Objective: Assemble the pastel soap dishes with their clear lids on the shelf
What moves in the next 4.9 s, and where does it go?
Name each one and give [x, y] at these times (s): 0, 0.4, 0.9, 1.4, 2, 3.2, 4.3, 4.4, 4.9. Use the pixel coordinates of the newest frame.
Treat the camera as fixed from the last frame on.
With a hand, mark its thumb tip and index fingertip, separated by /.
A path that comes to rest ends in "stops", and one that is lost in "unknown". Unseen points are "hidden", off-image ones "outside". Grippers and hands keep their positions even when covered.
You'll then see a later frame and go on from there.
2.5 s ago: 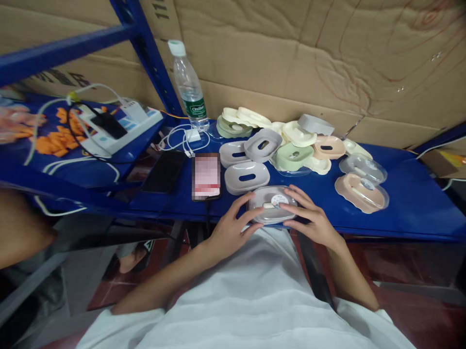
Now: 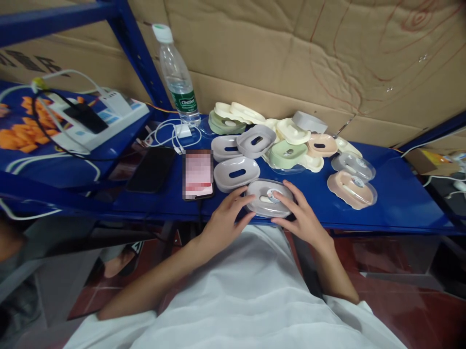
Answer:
gray soap dish with clear lid: [269, 198] [286, 196] [394, 193] [391, 184] stops
gray slotted soap dish: [237, 174] [237, 174] [251, 190] [253, 184] [255, 194] [258, 194] [256, 192] stops
cream soap dish base: [293, 131] [293, 131] [293, 131] [293, 131] [296, 123] [257, 196] hidden hidden hidden
left hand: [251, 212]/[254, 198] [247, 214]/[252, 196] [244, 210]/[252, 201] [247, 210]/[255, 194] [246, 210]/[248, 207] [248, 212]/[255, 202] [249, 210]/[248, 188] stops
right hand: [274, 219]/[274, 193] [292, 216]/[297, 193] [382, 196]/[403, 191] [366, 160]/[365, 149] [303, 133]/[302, 134] [273, 217]/[264, 196] [268, 205]/[256, 189] [267, 209]/[255, 193] [270, 207]/[263, 186]

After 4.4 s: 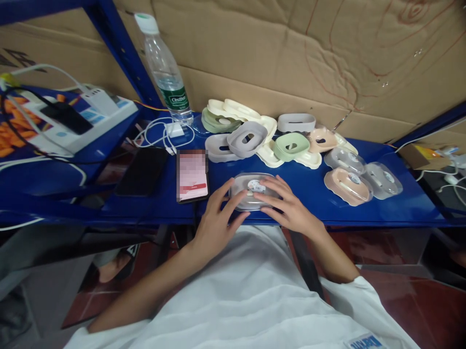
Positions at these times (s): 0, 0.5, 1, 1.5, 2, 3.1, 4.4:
gray slotted soap dish: [253, 193] [254, 192] [255, 190] [257, 194] [418, 188] [414, 191] [418, 195]
gray slotted soap dish: [248, 139] [248, 139] [248, 139] [248, 139] [248, 139] [250, 134] [275, 175]
cream soap dish base: [269, 154] [269, 154] [269, 154] [269, 154] [269, 154] [269, 154] [265, 195]
clear plastic lid: [255, 188] [254, 188] [255, 187] [258, 190] [423, 184] [417, 189] [421, 191]
left hand: [245, 212]/[247, 192] [243, 209]/[245, 192] [243, 208]/[245, 192] [244, 213]/[248, 194] [236, 192]/[238, 173] [240, 132]/[234, 142] [255, 177]/[249, 151]
right hand: [265, 209]/[252, 194] [268, 208]/[260, 187] [269, 207]/[263, 185] [270, 211]/[266, 188] [395, 203]/[434, 195] [389, 189]/[416, 178] [282, 200]/[278, 179]

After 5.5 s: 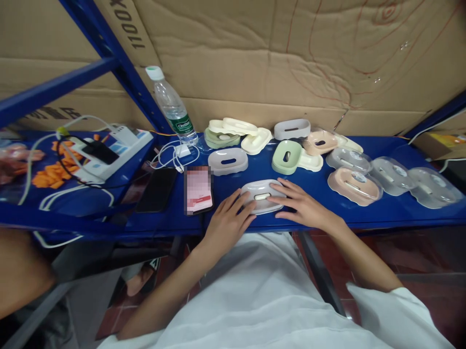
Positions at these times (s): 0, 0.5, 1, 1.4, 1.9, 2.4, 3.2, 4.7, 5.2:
gray slotted soap dish: [262, 197] [260, 197] [259, 199] [259, 199] [257, 203] [261, 203] [412, 212] [390, 198] [390, 198]
gray slotted soap dish: [228, 161] [228, 161] [228, 161] [228, 161] [228, 161] [228, 161] [231, 162] [251, 199] [252, 193]
cream soap dish base: [310, 161] [306, 168] [298, 167] [298, 167] [298, 167] [298, 167] [298, 167] [297, 183] [267, 210]
clear plastic lid: hidden hidden hidden [315, 147] [256, 199] [261, 199] [414, 209] [391, 195] [391, 195]
left hand: [253, 217]/[256, 204] [251, 217]/[256, 205] [251, 217]/[255, 205] [249, 216]/[252, 207] [247, 216]/[246, 192] [249, 216]/[244, 190] [226, 180]/[229, 165] [249, 216]/[254, 206] [250, 213]/[256, 199]
right hand: [280, 210]/[270, 198] [303, 176]/[300, 172] [301, 150]/[311, 128] [314, 153]/[322, 135] [272, 216]/[262, 194] [273, 220]/[265, 194] [407, 224]/[431, 203] [292, 195]/[283, 178] [281, 211]/[274, 197]

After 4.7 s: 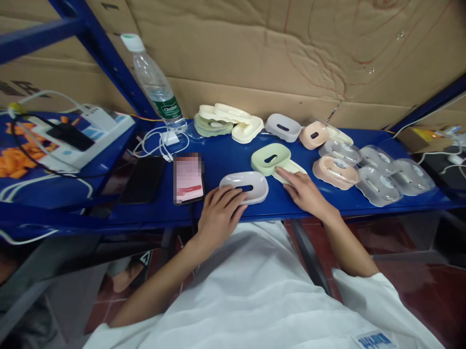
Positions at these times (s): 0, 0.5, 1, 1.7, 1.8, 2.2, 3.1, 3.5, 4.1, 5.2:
gray slotted soap dish: [245, 188] [246, 181] [253, 187] [251, 191] [250, 192] [244, 196] [249, 202] [253, 191] [252, 192] [249, 192]
cream soap dish base: [290, 173] [261, 199] [253, 188] hidden hidden hidden hidden hidden hidden hidden
cream soap dish base: [248, 130] [248, 130] [248, 130] [244, 130] [244, 132] [255, 174] [251, 187] [267, 173] [269, 150] [269, 150]
left hand: [243, 205]/[248, 195] [244, 202]/[249, 189] [248, 205]/[252, 197] [246, 206]/[245, 203] [246, 207]/[244, 203] [247, 207]/[240, 183] [245, 205]/[244, 186] [246, 205]/[244, 180] [246, 207]/[248, 196] [245, 206]/[244, 180]
right hand: [285, 185]/[276, 168] [275, 200]/[268, 187] [271, 204]/[263, 192] [255, 138]/[249, 135] [251, 137]/[247, 137] [261, 191]/[250, 183] [266, 207]/[256, 197] [283, 191]/[278, 186] [248, 145]/[241, 137] [279, 200]/[286, 174]

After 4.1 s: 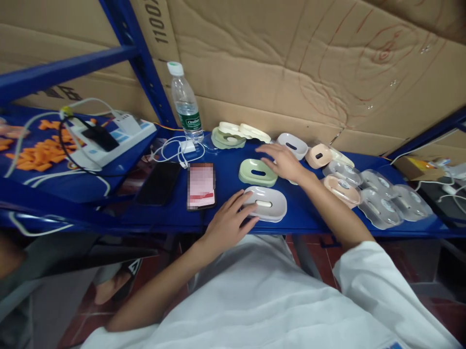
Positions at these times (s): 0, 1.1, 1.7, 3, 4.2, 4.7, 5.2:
gray slotted soap dish: [264, 204] [262, 202] [263, 202] [313, 196] stops
green slotted soap dish: [258, 173] [258, 173] [258, 173] [258, 173] [258, 173] [255, 182] [257, 195]
cream soap dish base: [230, 129] [230, 129] [230, 129] [230, 129] [260, 213] [256, 207] [259, 208]
clear plastic lid: hidden [269, 197] [264, 198] [314, 192] stops
left hand: [255, 218]/[258, 207] [255, 217]/[257, 192] [254, 217]/[258, 196] [254, 217]/[255, 207] [257, 227]/[257, 221] [247, 216]/[253, 196] [247, 215]/[255, 200]
right hand: [261, 160]/[254, 152] [288, 213]/[295, 189] [284, 212]/[279, 194] [271, 164]/[264, 154] [281, 200]/[272, 191] [268, 194]/[262, 188] [269, 210]/[258, 201]

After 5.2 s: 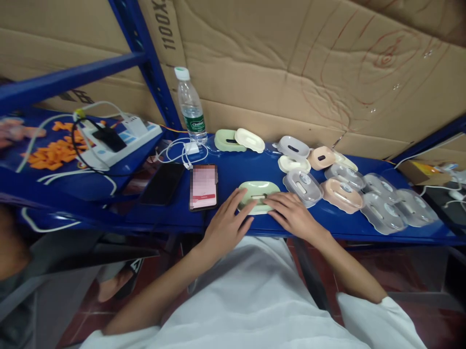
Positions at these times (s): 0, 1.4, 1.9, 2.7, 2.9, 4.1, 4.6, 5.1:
gray slotted soap dish: [303, 188] [303, 188] [303, 188] [303, 188] [303, 188] [322, 200] [319, 192] [315, 192]
green slotted soap dish: [258, 196] [259, 194] [259, 196] [255, 200] [255, 198] hidden [370, 163] [370, 163]
cream soap dish base: [294, 165] [294, 165] [294, 165] [294, 165] [294, 165] [294, 165] [294, 165] [301, 171]
clear plastic lid: [304, 184] [304, 184] [304, 184] [304, 184] [304, 184] [322, 196] [319, 189] [315, 188]
clear plastic lid: [279, 147] [268, 159] [253, 167] [256, 195] [257, 194] hidden [371, 160] [371, 160]
left hand: [248, 216]/[256, 201] [247, 215]/[256, 205] [248, 213]/[250, 195] [249, 214]/[250, 193] [250, 214]/[250, 193] [299, 229]/[312, 213] [316, 213]/[332, 202] [286, 191]/[293, 179]
right hand: [270, 212]/[259, 202] [272, 172]/[260, 154] [253, 183]/[246, 159] [255, 219]/[246, 183] [254, 219]/[246, 183] unknown

